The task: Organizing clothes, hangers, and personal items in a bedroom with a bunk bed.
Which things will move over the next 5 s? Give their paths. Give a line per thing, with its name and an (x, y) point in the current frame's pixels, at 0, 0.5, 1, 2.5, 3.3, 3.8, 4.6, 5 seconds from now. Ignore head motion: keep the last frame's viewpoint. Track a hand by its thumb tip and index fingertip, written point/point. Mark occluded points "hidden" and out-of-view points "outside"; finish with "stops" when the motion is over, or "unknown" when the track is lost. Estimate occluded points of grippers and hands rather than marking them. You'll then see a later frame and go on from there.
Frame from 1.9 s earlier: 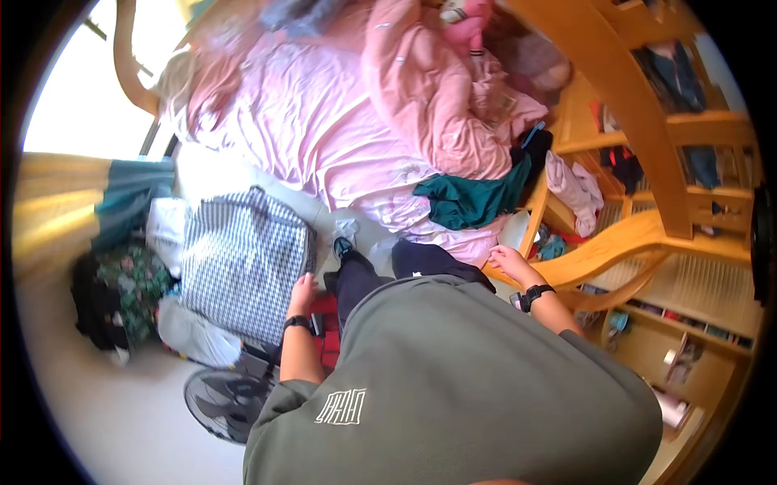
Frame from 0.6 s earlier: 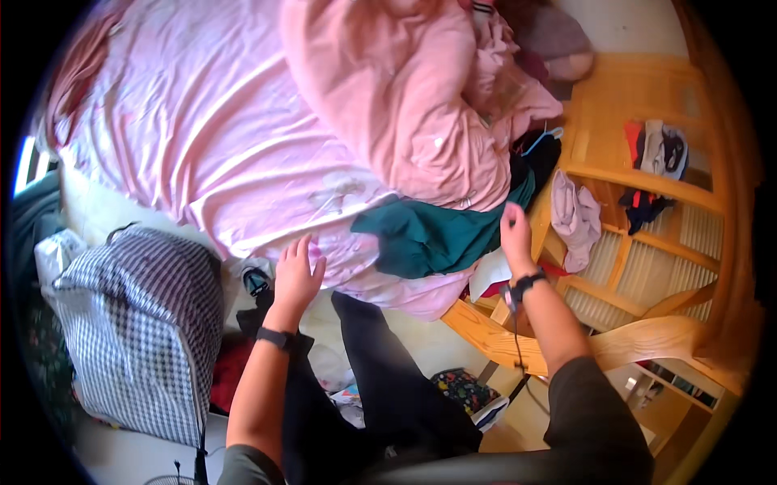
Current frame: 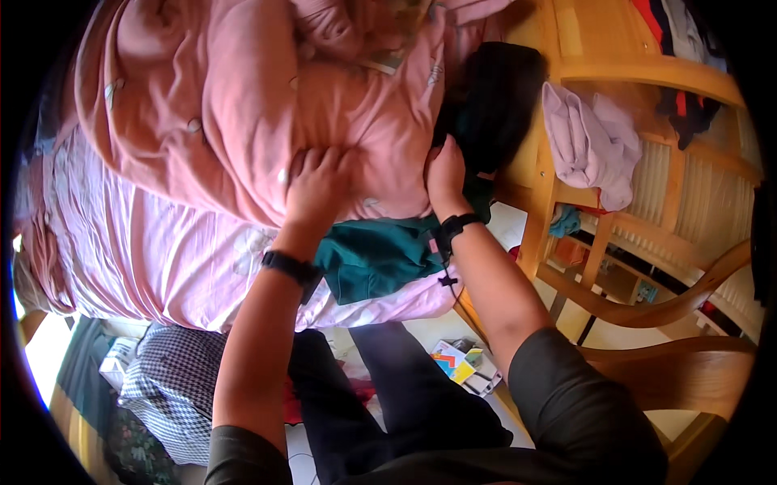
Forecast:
bunch of colored clothes hangers: (482, 52) (470, 47) (476, 46) (330, 421) hidden hidden (201, 479) (227, 450)
left hand: (349, 176)/(355, 150) (354, 165)/(360, 140) (349, 166)/(353, 142) (349, 393)/(351, 385) unknown
right hand: (438, 140)/(448, 128) (464, 81)/(477, 66) (479, 77)/(485, 75) (336, 436)/(332, 425) outside unknown

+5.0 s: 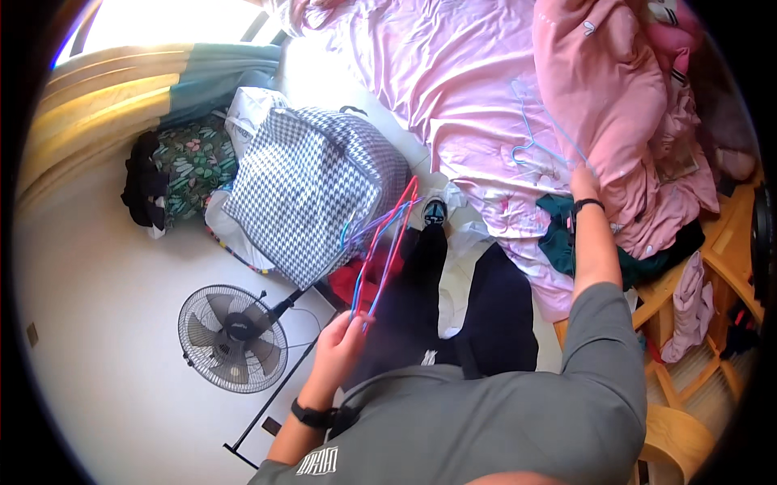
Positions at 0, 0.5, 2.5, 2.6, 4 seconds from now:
bunch of colored clothes hangers: (382, 242) (358, 207) outside outside outside
left hand: (360, 317)/(371, 320) (328, 285)/(350, 297) outside outside outside
right hand: (573, 163)/(580, 163) (587, 321)/(572, 323) outside outside outside

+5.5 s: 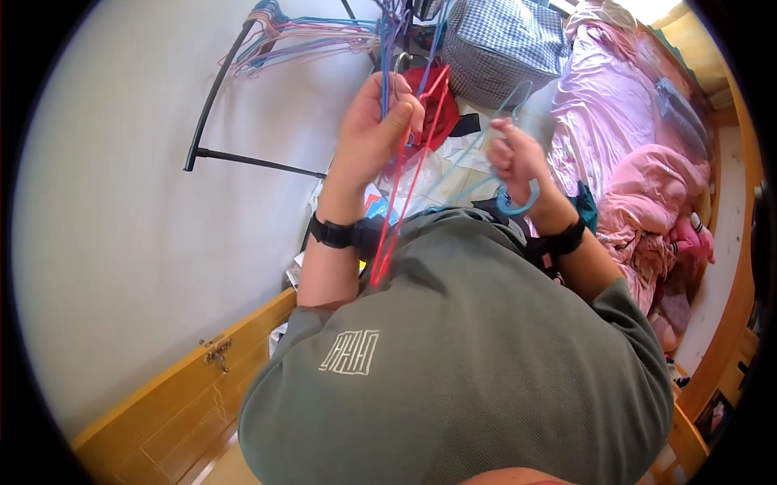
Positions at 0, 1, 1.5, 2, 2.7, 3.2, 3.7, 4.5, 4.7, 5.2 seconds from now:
bunch of colored clothes hangers: (407, 127) (455, 148) (459, 141) (456, 121) (477, 122) (581, 111) (496, 72) (518, 74) (500, 74) (484, 107)
left hand: (416, 96)/(411, 84) (466, 142)/(468, 144) (466, 137)/(471, 132) (412, 118)/(430, 141) (371, 119)/(381, 144) (357, 103)/(371, 127) (364, 140)/(372, 151) (427, 87)/(436, 97) (404, 78)/(414, 90) (403, 102)/(424, 114)
right hand: (505, 119)/(489, 125) (507, 134)/(493, 131) (468, 136)/(465, 108) (479, 66)/(477, 25) (551, 16)/outside unknown

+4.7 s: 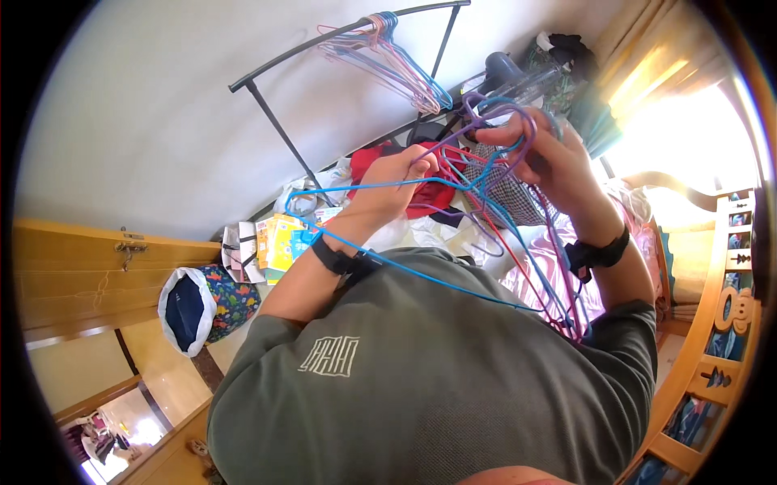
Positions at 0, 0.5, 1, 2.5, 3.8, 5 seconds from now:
bunch of colored clothes hangers: (498, 200) (471, 215) (453, 225) (466, 237) (497, 219) (487, 227)
left hand: (433, 157)/(432, 169) (420, 174)/(427, 191) (403, 194)/(422, 206) (344, 194)/(370, 215) (366, 90)/(379, 100) (337, 57)/(353, 63)
right hand: (532, 114)/(513, 128) (492, 181)/(463, 161) (487, 250)/(500, 193) (496, 207)/(478, 210) (528, 162)/(509, 151) (531, 137)/(526, 104)

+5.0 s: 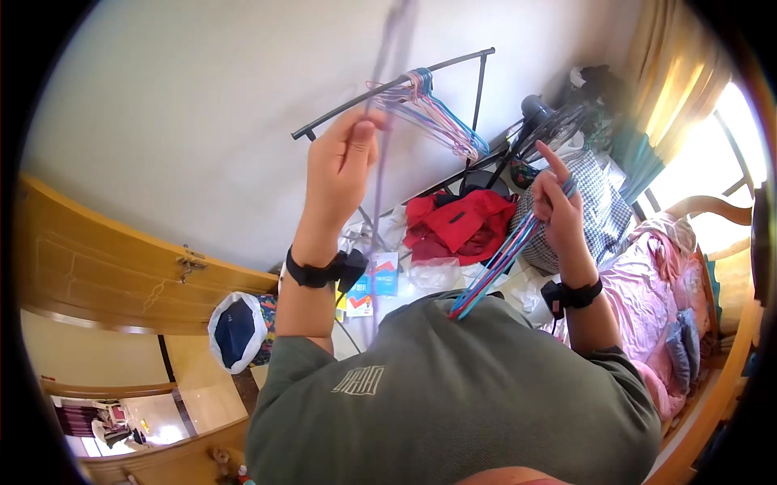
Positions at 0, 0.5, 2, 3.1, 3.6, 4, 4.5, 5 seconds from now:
bunch of colored clothes hangers: (504, 255) (449, 241) (478, 179) (390, 174) (390, 133) (390, 132) (409, 135) (390, 133)
left hand: (369, 117)/(384, 121) (427, 155)/(437, 168) (415, 75)/(433, 83) (389, 157)/(397, 167) (397, 127)/(408, 132) (393, 118)/(388, 118) (403, 120)/(413, 125) (405, 144)/(381, 123)
right hand: (546, 172)/(541, 142) (450, 184)/(432, 156) (507, 158)/(489, 138) (417, 124)/(412, 122) (445, 114)/(452, 107) (412, 117)/(410, 116) (423, 116)/(422, 119) (543, 293)/(542, 305)

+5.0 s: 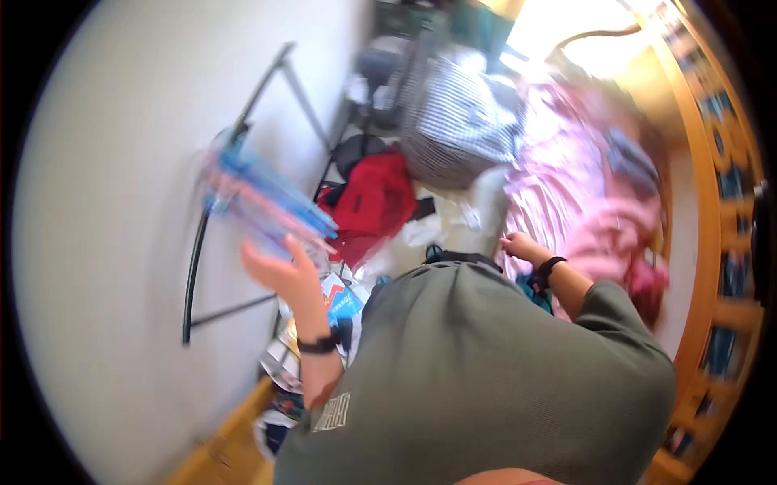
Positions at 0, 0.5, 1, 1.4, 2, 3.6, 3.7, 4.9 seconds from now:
black L-shaped metal tool: hidden hidden hidden hidden (575, 322) (636, 301) (634, 309) hidden
left hand: (286, 234)/(246, 237) (451, 248)/(450, 252) (421, 221)/(415, 225) (457, 203)/(452, 207) (427, 213)/(421, 216) (627, 272)/(618, 280) (623, 280)/(613, 287) (534, 386)/(534, 384)
right hand: (501, 237)/(504, 245) (524, 353)/(520, 358) (523, 336)/(518, 332) (533, 327)/(529, 324) (576, 317)/(574, 325) (646, 309)/(652, 308) (643, 317)/(649, 315) (509, 460)/(509, 454)

